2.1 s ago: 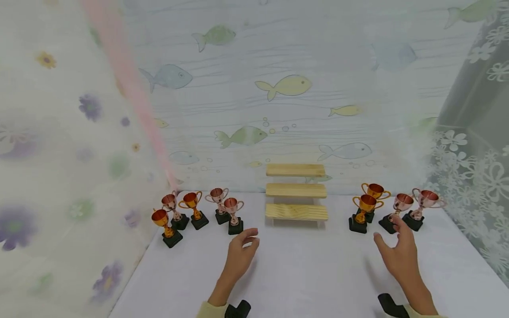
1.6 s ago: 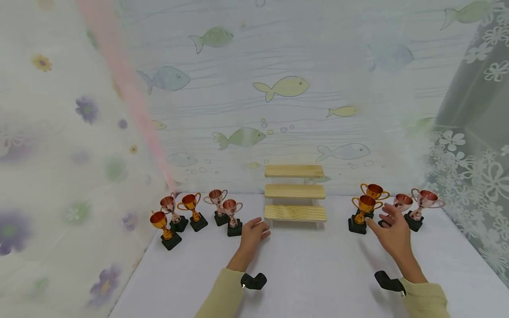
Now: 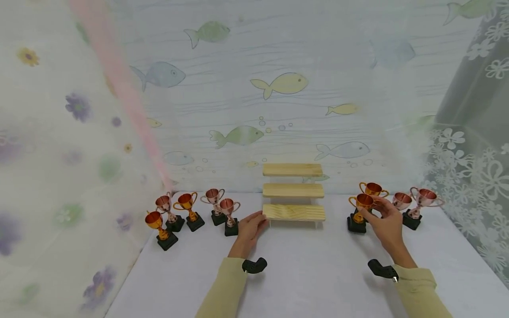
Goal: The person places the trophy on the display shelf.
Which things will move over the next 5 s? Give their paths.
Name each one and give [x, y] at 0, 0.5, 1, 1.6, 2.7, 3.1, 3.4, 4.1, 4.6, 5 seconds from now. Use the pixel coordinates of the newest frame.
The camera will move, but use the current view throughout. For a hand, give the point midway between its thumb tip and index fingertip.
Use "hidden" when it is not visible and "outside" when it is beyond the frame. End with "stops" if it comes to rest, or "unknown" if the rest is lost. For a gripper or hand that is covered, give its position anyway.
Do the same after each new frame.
small gold trophy: [360, 212] [357, 208] [345, 190] [318, 166] [278, 153] [271, 153] stops
right hand: [363, 202] [359, 197] [346, 179] [318, 154] [275, 140] [268, 140] [269, 140] [280, 144] [304, 162] [338, 175]

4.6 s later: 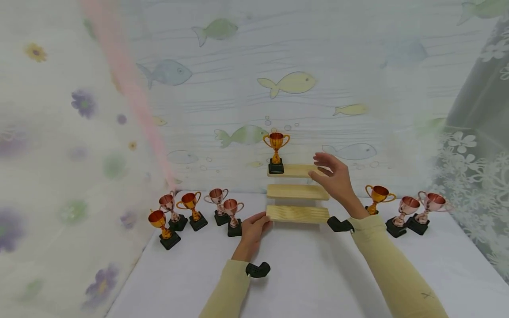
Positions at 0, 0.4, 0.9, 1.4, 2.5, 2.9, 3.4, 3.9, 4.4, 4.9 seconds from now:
small rose-gold trophy: [402, 216] [402, 216] [402, 216] [402, 216] [403, 222] [403, 222] [406, 220] [397, 219] [367, 212] [341, 186]
right hand: [310, 164] [344, 177] [403, 195] [412, 198] [404, 208] [406, 211] [409, 208] [399, 206] [370, 199] [344, 174]

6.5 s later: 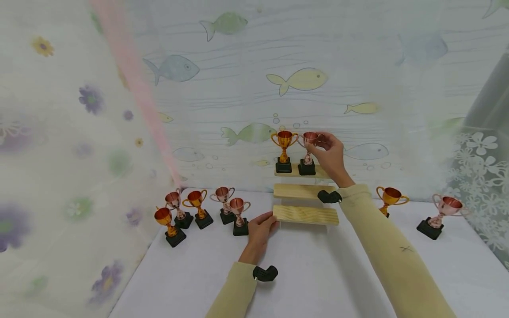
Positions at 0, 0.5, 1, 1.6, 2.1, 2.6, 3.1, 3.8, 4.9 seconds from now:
small gold trophy: [387, 204] [387, 204] [387, 204] [387, 204] [387, 204] [387, 204] [387, 204] [387, 209] [382, 214]
right hand: [308, 140] [306, 140] [310, 145] [329, 161] [363, 186] [394, 190] [393, 191] [388, 196] [383, 200]

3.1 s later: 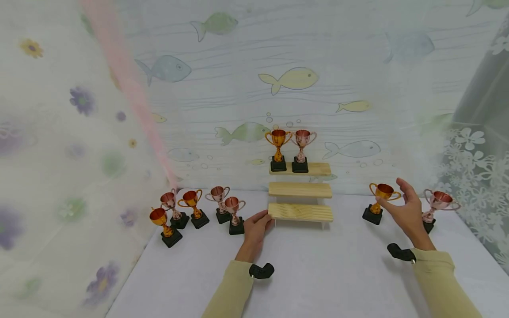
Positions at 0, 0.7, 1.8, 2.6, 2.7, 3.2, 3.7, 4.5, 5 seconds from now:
small gold trophy: [379, 203] [378, 204] [374, 208] [360, 196] [360, 195] [350, 192] [337, 173] [327, 154] [325, 152]
right hand: [386, 187] [381, 192] [376, 196] [364, 185] [364, 185] [352, 182] [338, 164] [329, 144] [326, 142]

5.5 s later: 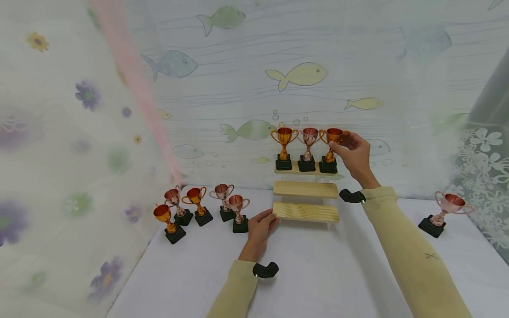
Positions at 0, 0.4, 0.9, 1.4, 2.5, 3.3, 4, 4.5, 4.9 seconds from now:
small rose-gold trophy: [443, 215] [443, 215] [443, 215] [443, 215] [443, 215] [444, 216] [443, 216] [438, 216] [426, 219]
right hand: [331, 140] [333, 141] [352, 154] [388, 169] [467, 198] [449, 199] [448, 200] [442, 200] [427, 203]

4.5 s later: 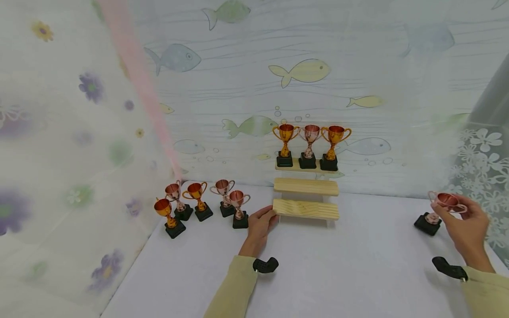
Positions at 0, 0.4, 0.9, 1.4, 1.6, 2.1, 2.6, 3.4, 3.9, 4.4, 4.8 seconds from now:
small rose-gold trophy: [437, 214] [425, 217] [406, 217] [375, 205] [366, 201] [352, 188] [344, 175] [334, 171] stops
right hand: [441, 199] [426, 202] [406, 203] [377, 195] [368, 191] [355, 178] [347, 164] [335, 157] [333, 157] [332, 157] [334, 161]

